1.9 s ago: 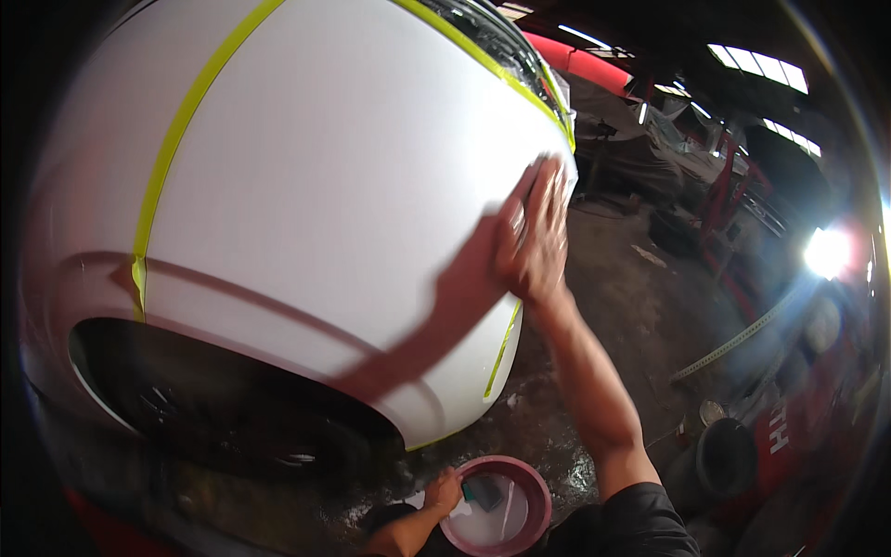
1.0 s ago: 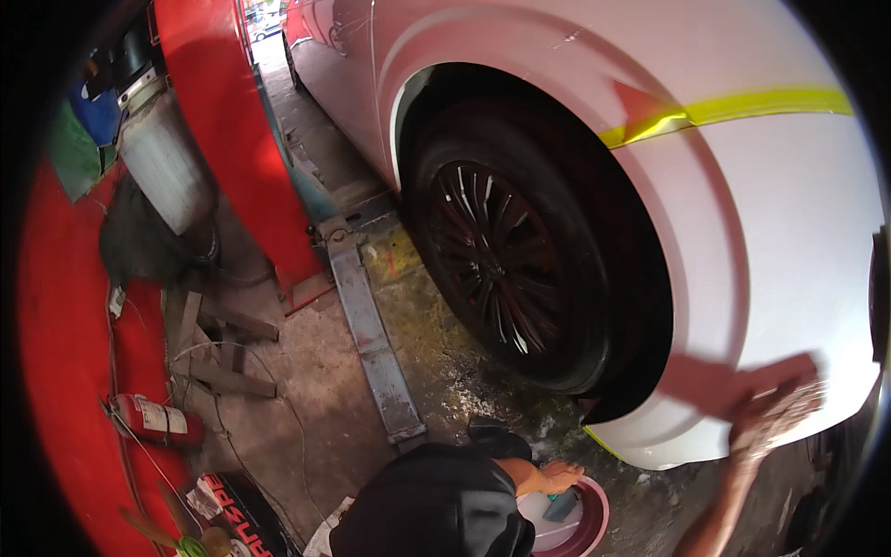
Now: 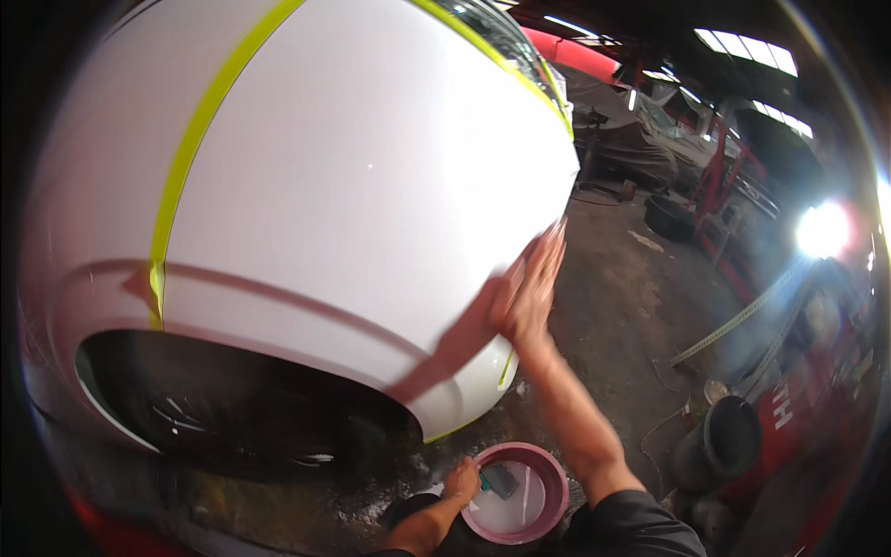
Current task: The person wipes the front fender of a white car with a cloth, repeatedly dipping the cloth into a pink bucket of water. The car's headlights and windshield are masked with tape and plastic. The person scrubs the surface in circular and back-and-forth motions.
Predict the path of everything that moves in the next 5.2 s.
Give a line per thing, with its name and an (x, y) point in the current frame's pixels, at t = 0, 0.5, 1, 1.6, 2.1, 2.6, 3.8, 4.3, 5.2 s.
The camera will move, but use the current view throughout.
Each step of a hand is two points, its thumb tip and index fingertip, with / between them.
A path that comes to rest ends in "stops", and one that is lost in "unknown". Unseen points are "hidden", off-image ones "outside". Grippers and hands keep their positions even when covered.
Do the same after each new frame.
dark sandpaper pad: (532, 272) (498, 340) (439, 409) (470, 415) (472, 407) (459, 411) (463, 413) (484, 401) (486, 401)
pink plastic basin: (514, 493) (513, 495) (505, 497) (509, 497) (504, 501) (496, 503) (497, 502) (496, 505) (503, 503)
left hand: (478, 463)/(469, 462) (475, 474)/(467, 471) (470, 468)/(457, 468) (472, 471)/(458, 471) (467, 476)/(457, 471) (460, 481)/(449, 476) (463, 475)/(450, 474) (459, 477)/(445, 476) (468, 473)/(456, 469)
right hand: (507, 272)/(549, 234) (477, 330)/(522, 309) (457, 400)/(461, 408) (481, 404)/(467, 413) (483, 394)/(473, 401) (472, 393)/(470, 403) (479, 397)/(480, 403) (473, 397)/(489, 397) (481, 394)/(488, 397)

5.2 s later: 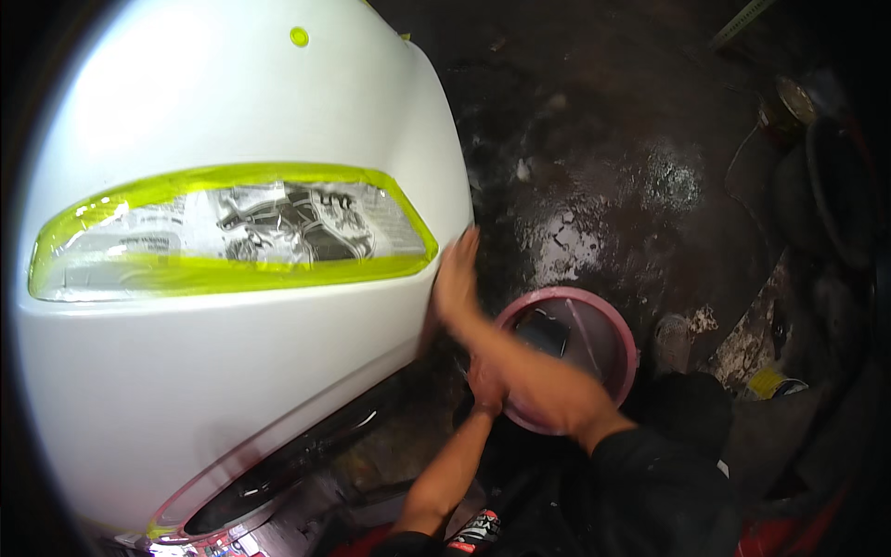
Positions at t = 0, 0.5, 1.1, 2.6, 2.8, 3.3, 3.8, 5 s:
dark sandpaper pad: (457, 260) (447, 299) (439, 317) (408, 331) (453, 278) (466, 254) (441, 293) (525, 350)
right hand: (438, 265)/(461, 246) (427, 302)/(446, 296) (427, 310)/(438, 305) (408, 316)/(433, 293) (433, 283)/(453, 270) (447, 249)/(465, 240) (434, 276)/(457, 260) (523, 313)/(542, 280)

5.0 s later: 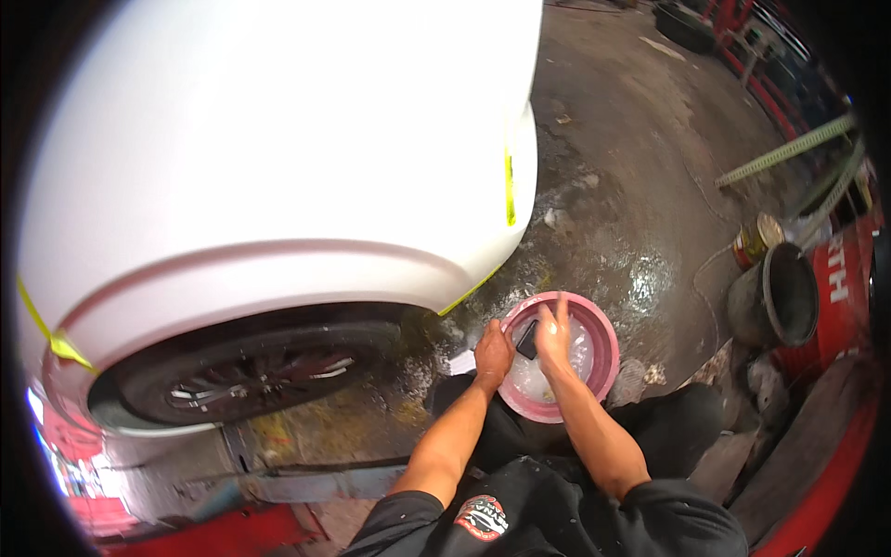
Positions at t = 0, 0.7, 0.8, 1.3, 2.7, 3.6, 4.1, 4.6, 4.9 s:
dark sandpaper pad: (530, 338) (519, 240) (508, 247) (490, 263) (494, 259) (369, 219) (459, 278) (457, 266) (440, 255)
right hand: (543, 304)/(559, 288) (516, 226)/(527, 223) (497, 245)/(518, 232) (480, 240)/(513, 223) (467, 243)/(508, 202) (338, 286)/(395, 205) (437, 280)/(477, 260) (454, 263)/(480, 242) (408, 268)/(442, 229)

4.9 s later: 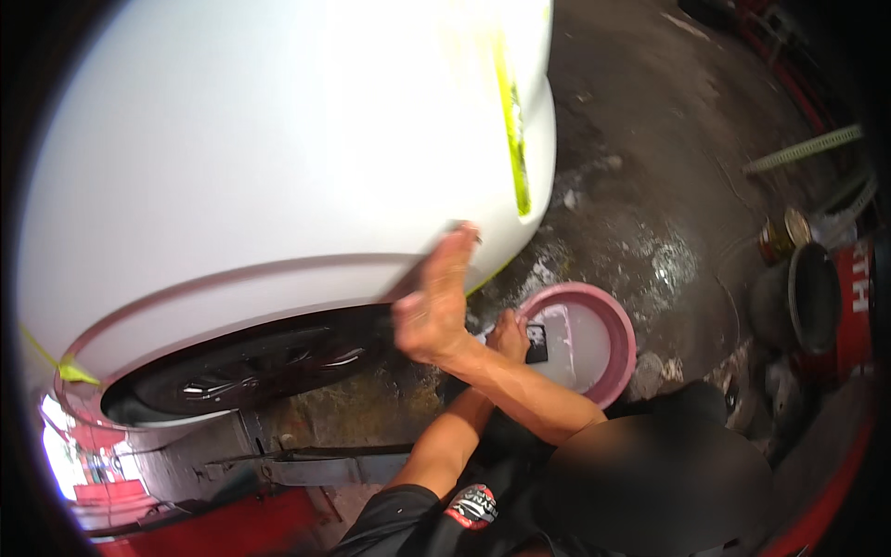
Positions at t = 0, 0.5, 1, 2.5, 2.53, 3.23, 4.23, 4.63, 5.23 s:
dark sandpaper pad: (443, 262) (419, 197) (501, 258) (465, 276) (461, 257) (469, 206) (418, 231) (419, 65) (421, 170)
left hand: (524, 321)/(514, 317) (532, 344)/(526, 330) (529, 315)/(526, 310) stops
right hand: (408, 277)/(444, 234) (397, 293)/(439, 226) (465, 241)/(510, 186) (407, 285)/(408, 223) (429, 288)/(433, 232) (454, 198)/(462, 140) (387, 261)/(387, 205) (378, 139)/(392, 38) (391, 228)/(381, 148)

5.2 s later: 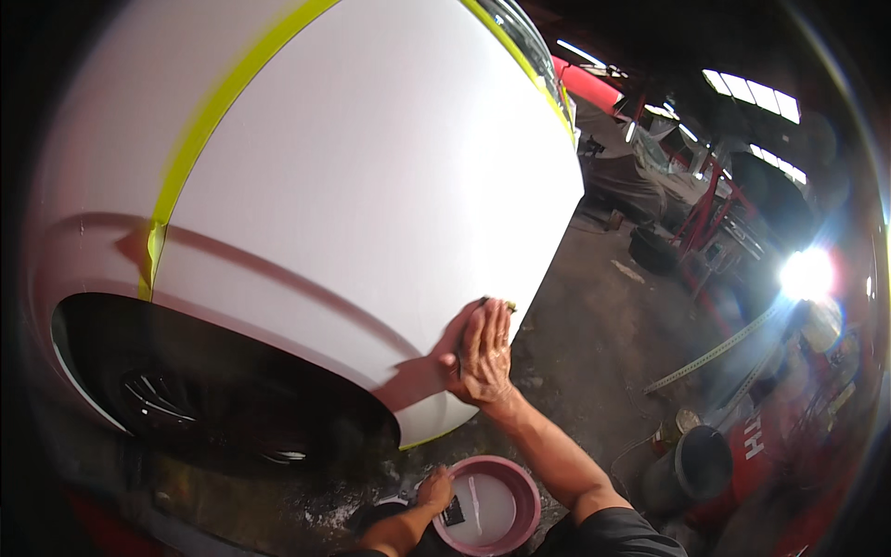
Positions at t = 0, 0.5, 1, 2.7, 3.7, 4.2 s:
dark sandpaper pad: (483, 330) (560, 197) (490, 339) (454, 418) (474, 506) (488, 505)
left hand: (452, 477)/(442, 474) (451, 478)/(442, 476) (451, 478)/(442, 474) (439, 490)/(436, 481) (474, 491)/(464, 502) (487, 482)/(466, 491)
right hand: (445, 354)/(474, 311) (524, 218)/(560, 182) (448, 361)/(471, 324) (462, 406)/(461, 412) (481, 507)/(483, 504) (485, 509)/(471, 509)

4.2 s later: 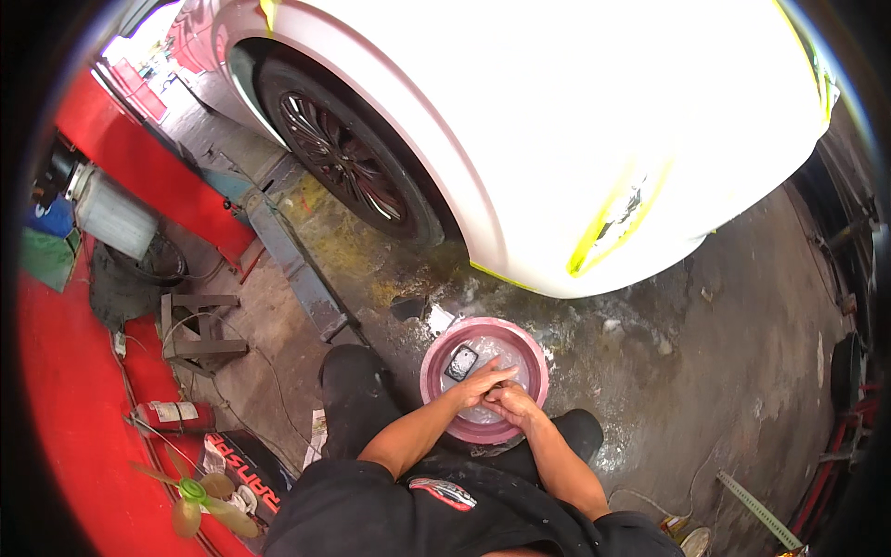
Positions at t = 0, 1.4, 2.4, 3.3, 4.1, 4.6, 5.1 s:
dark sandpaper pad: (497, 389) (435, 28) (403, 10) outside hidden outside outside
pink plastic basin: (484, 379) (483, 367) (490, 370) (486, 369) (485, 356) (487, 360) (483, 364)
left hand: (515, 369)/(501, 362) (478, 41)/(406, 8) outside outside unknown
right hand: (489, 388)/(484, 377) (524, 349)/(538, 347) (527, 351)/(540, 348) (521, 347)/(534, 344) (530, 355)/(544, 348) (527, 353)/(540, 349) (526, 348)/(538, 345)

